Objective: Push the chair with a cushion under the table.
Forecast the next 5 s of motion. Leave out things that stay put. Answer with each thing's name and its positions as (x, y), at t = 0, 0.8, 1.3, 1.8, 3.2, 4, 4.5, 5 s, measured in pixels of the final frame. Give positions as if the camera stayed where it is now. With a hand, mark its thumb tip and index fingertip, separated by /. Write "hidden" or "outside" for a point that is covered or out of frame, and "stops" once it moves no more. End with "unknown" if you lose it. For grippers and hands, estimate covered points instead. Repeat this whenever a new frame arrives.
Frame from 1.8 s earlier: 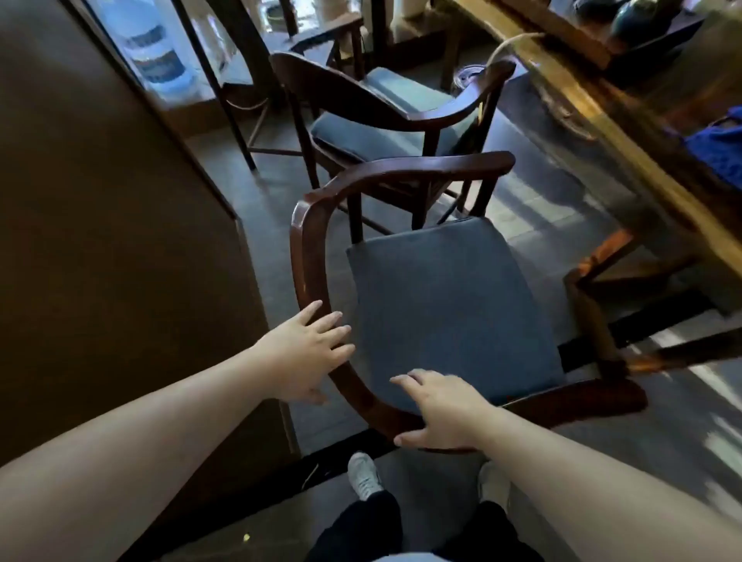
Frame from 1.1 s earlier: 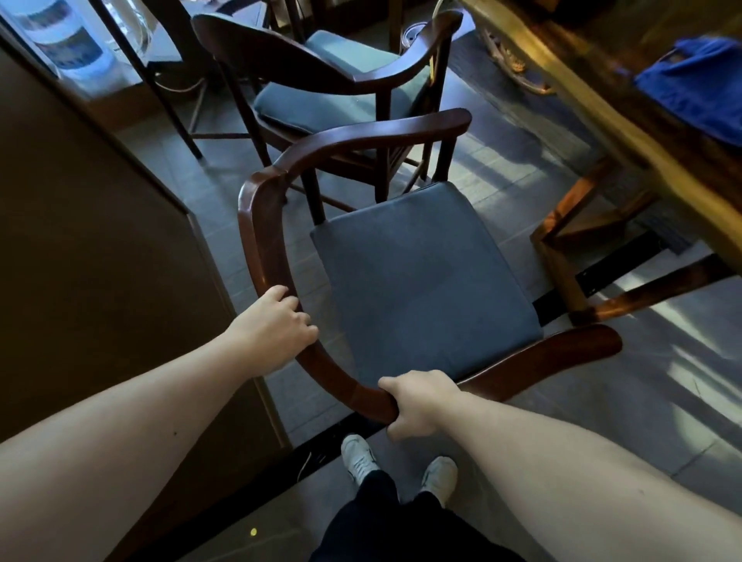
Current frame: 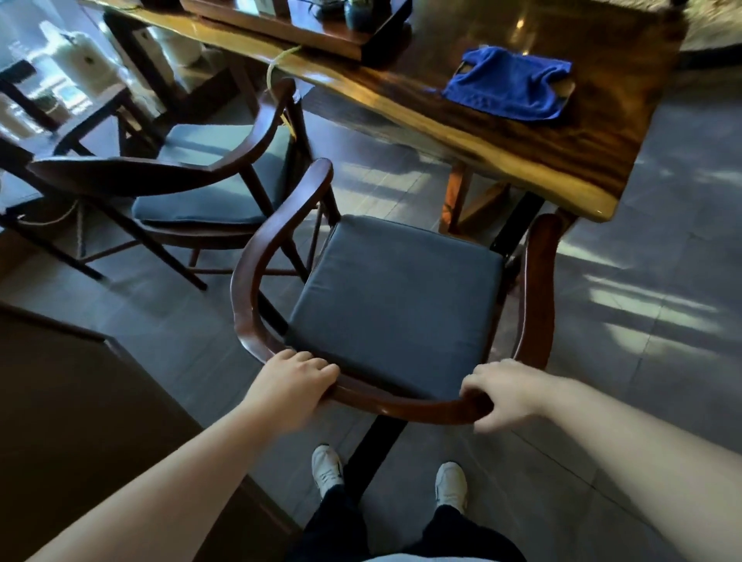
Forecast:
wooden armchair with dark blue-gray cushion: (394, 304) (384, 296) (375, 260) (372, 257) (397, 267) (404, 269) (402, 259) (404, 251)
left hand: (328, 393)/(333, 377) (292, 357)/(309, 353) (255, 276)/(272, 275) (261, 295)/(285, 287) (348, 327)/(353, 324) (303, 295)/(321, 291) (302, 267)/(311, 263) (277, 274)/(300, 238)
right hand: (472, 426)/(463, 396) (406, 421)/(402, 395) (330, 338)/(342, 329) (370, 358)/(363, 336) (456, 368)/(448, 363) (386, 353)/(383, 326) (371, 319)/(370, 306) (312, 278)/(333, 246)

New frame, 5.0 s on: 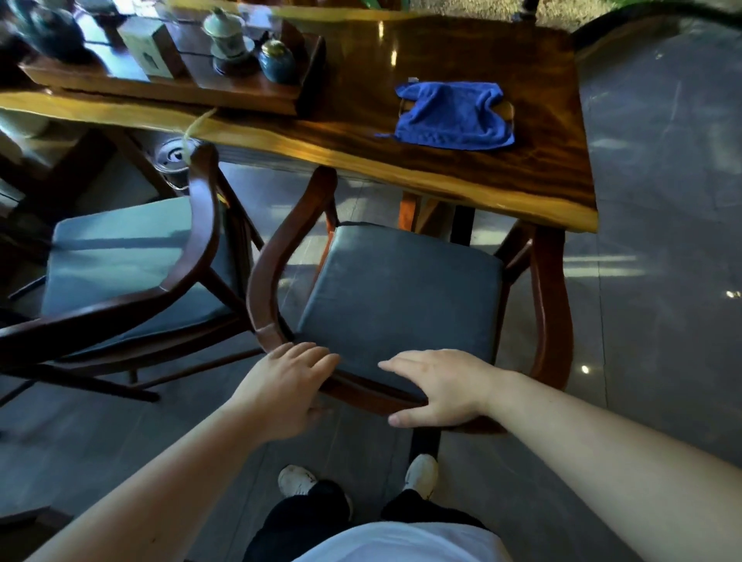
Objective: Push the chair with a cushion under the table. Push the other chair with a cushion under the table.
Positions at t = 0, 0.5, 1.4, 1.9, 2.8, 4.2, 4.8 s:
wooden armchair with dark blue-gray cushion: (403, 304) (375, 299) stops
wooden armchair with blue-green cushion: (137, 276) (137, 276) (143, 274) (133, 278) (169, 268) (182, 246) (183, 249)
left hand: (328, 415)/(336, 359) (95, 377)/(82, 327) outside/(8, 337) outside outside outside outside
right hand: (387, 415)/(378, 355) (191, 348)/(183, 301) (182, 294)/(180, 292) (156, 322)/(157, 321) (69, 372)/(85, 340) (63, 315)/(86, 301) (21, 337)/(77, 299)

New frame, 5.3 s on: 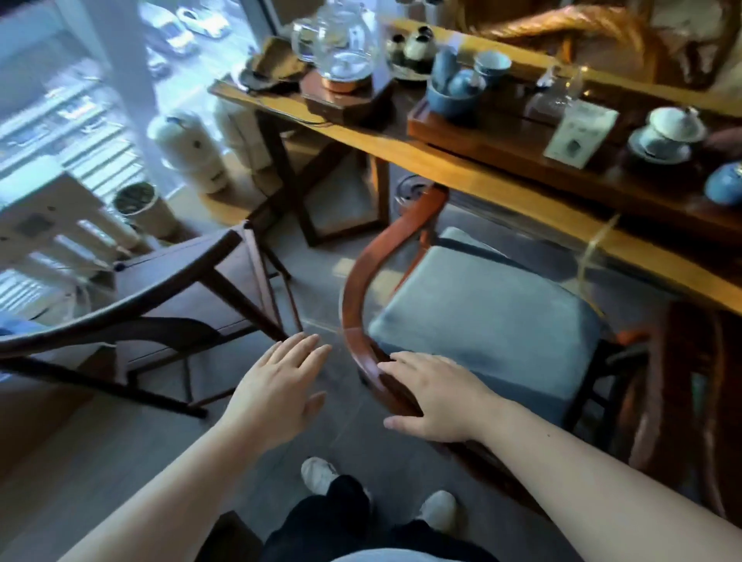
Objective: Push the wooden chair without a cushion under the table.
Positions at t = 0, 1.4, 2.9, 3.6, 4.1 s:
wooden chair without a cushion: (185, 301) (84, 256) (171, 213) (192, 212) (224, 195)
left hand: (319, 404)/(324, 348) (49, 349)/(47, 300) (109, 280)/(117, 277) (124, 249)/(140, 251) (166, 225)/(176, 226)
right hand: (383, 418)/(380, 358) (139, 318)/(141, 298) (195, 304)/(214, 303) (185, 307)/(196, 301) (228, 275)/(239, 269)

